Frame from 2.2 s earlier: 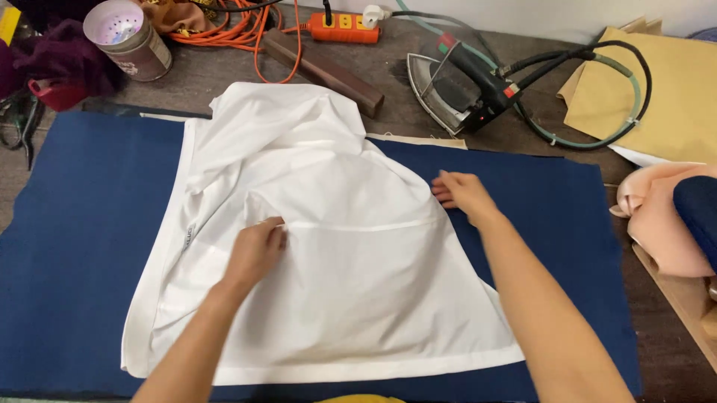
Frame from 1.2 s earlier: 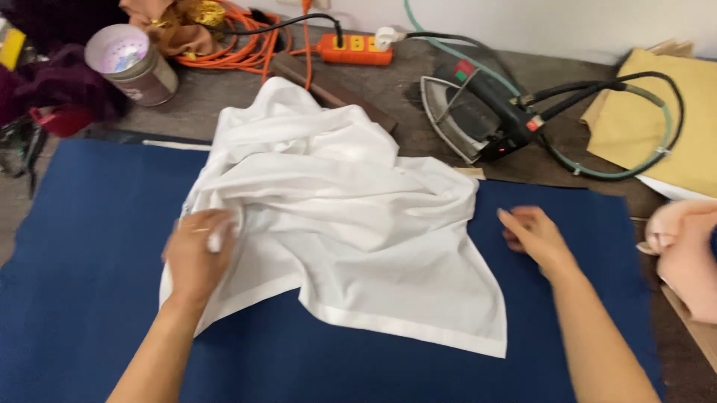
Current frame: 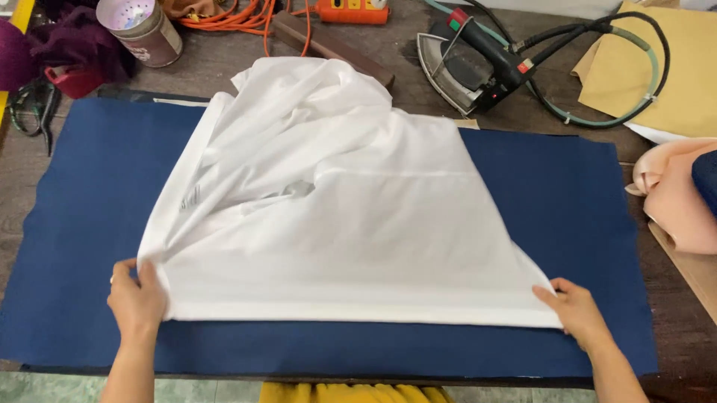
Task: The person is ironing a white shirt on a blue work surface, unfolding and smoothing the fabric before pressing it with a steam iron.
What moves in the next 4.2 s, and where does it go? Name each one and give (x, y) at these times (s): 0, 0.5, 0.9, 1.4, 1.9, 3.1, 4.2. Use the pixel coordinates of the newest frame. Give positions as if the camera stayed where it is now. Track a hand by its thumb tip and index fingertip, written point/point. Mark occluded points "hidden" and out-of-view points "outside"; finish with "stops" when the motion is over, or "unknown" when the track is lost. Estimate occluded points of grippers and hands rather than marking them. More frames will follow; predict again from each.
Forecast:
white shirt: (330, 207) (331, 219) (317, 216) (322, 204) (348, 190) (345, 192) (344, 216)
left hand: (142, 265)/(141, 267) (256, 232)/(267, 220) (316, 212)/(316, 203) (323, 208)/(318, 201) (320, 187)/(321, 176) (189, 260)/(188, 269) (230, 257)/(241, 242)
right hand: (537, 287)/(544, 301) (515, 210)/(511, 218) (429, 156)/(432, 160) (425, 146)/(429, 138) (457, 175)/(466, 166) (538, 250)/(546, 260) (515, 199)/(518, 194)

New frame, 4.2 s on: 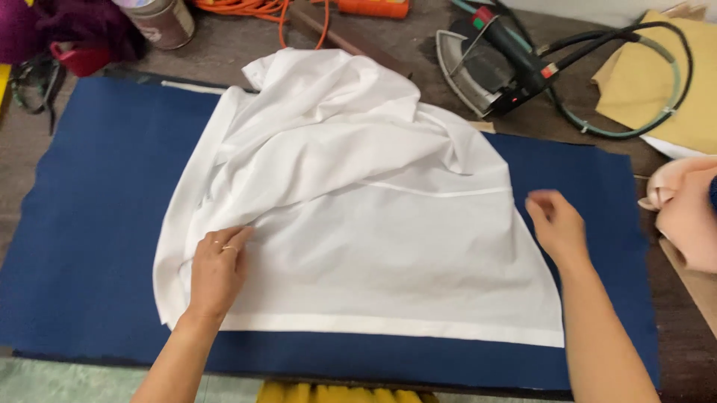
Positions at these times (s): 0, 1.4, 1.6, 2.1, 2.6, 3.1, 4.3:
white shirt: (353, 213) (348, 203) (348, 206) (347, 206) (352, 202) (348, 204) (324, 196)
left hand: (236, 249)/(248, 234) (233, 250)/(234, 226) (181, 269)/(136, 258) (161, 265)/(137, 238) (257, 238)/(247, 214) (310, 235)/(313, 210) (397, 258)/(382, 223)
right hand: (530, 205)/(534, 200) (529, 231)/(540, 214) (545, 289)/(568, 291) (547, 310)/(565, 319) (394, 267)/(404, 236) (347, 247)/(354, 216) (454, 265)/(463, 233)

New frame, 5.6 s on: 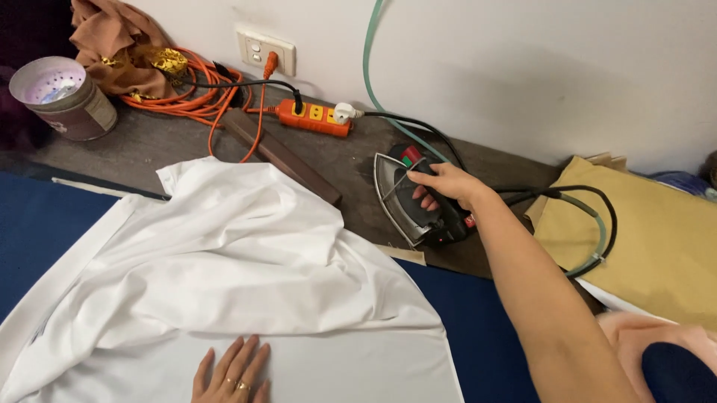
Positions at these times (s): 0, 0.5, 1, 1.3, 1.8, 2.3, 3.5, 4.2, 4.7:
steam iron with hose: (420, 196) (488, 284) (524, 356) (520, 349) (507, 343) (415, 366) (352, 348) (287, 329) (376, 358)
left hand: (262, 374)/(264, 342) (268, 375)/(269, 337) (267, 373)/(267, 337) (268, 375)/(269, 337) (269, 373)/(270, 337) (267, 373)/(268, 338) (222, 342)/(223, 313) (207, 364)/(188, 326) (207, 366)/(186, 327)
right hand: (409, 174)/(422, 175) (473, 259)/(508, 285) (513, 342)/(528, 355) (508, 331)/(528, 348) (484, 336)/(506, 347) (410, 387)/(419, 354) (332, 355)/(347, 356) (266, 340)/(282, 326) (368, 371)/(383, 362)

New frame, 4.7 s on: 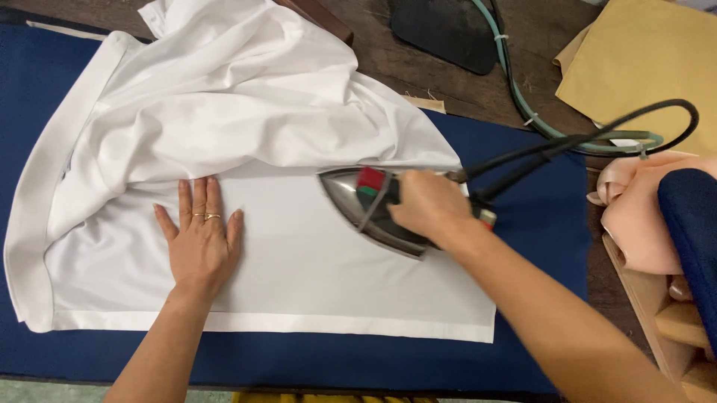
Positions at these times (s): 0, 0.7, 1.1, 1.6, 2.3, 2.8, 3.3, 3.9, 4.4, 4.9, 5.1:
steam iron with hose: (398, 209) (481, 223) (465, 220) (377, 229) (459, 267) (497, 288) (438, 282) (282, 289) (353, 302) (497, 308) (493, 305)
left hand: (239, 214)/(212, 182) (297, 206)/(283, 170) (297, 202)/(280, 167) (258, 222)/(243, 187) (246, 224)/(238, 190) (261, 234)/(251, 197) (246, 254)/(230, 218) (146, 259)/(134, 225) (173, 260)/(150, 227) stops
right hand: (395, 204)/(408, 199) (485, 221)/(486, 208) (464, 224)/(469, 202) (365, 244)/(374, 233) (464, 283)/(468, 274) (502, 301)/(513, 297) (434, 301)/(438, 274) (221, 306)/(285, 299) (310, 327)/(357, 317) (480, 324)/(511, 325) (477, 307)/(492, 313)

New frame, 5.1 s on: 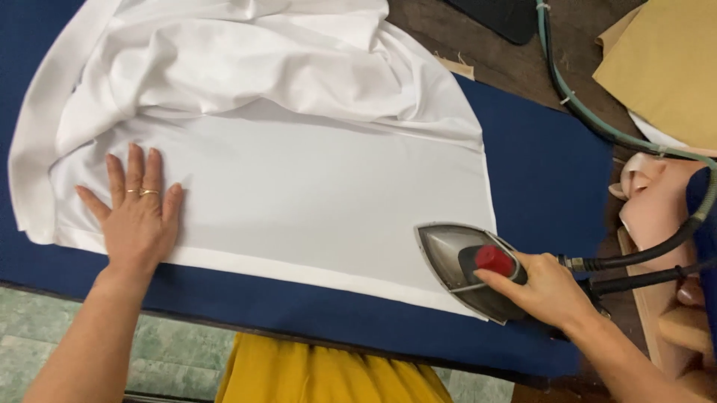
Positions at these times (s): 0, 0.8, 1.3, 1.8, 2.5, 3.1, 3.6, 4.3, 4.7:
white shirt: (252, 129) (252, 129) (252, 129) (252, 129) (252, 129) (250, 89) (197, 81) (231, 101) (245, 107)
steam iron with hose: (495, 274) (233, 161) (363, 168) (497, 204) (269, 149) (94, 138) (66, 150) (41, 180) (23, 201)
left hand: (179, 187)/(152, 149) (174, 161)/(161, 120) (181, 158)/(169, 119) (181, 156)/(172, 123) (176, 135)/(155, 104) (30, 136)/(9, 137) outside outside (3, 207)/(8, 214)
right hand: (479, 274)/(493, 284) (195, 144)/(248, 168) (332, 147)/(369, 169) (490, 180)/(523, 206) (237, 132)/(298, 154) (33, 111)/(110, 126) (2, 118)/(82, 136) outside/(64, 161) outside/(56, 192)

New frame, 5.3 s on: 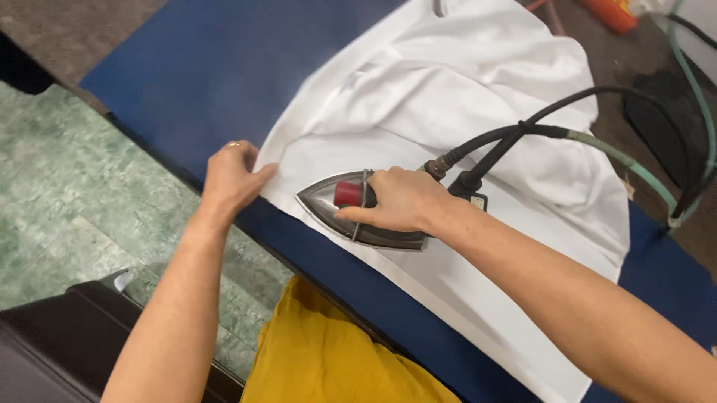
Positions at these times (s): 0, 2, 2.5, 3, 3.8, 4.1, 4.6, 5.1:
white shirt: (459, 162) (435, 162) (435, 162) (435, 162) (460, 171) (436, 213) (413, 226) (395, 221)
steam iron with hose: (379, 208) (675, 305) (687, 149) (685, 127) stops
right hand: (342, 209)/(385, 212) outside outside outside (575, 380)/(582, 389) outside (578, 326)/(568, 339) (557, 205)/(564, 211)

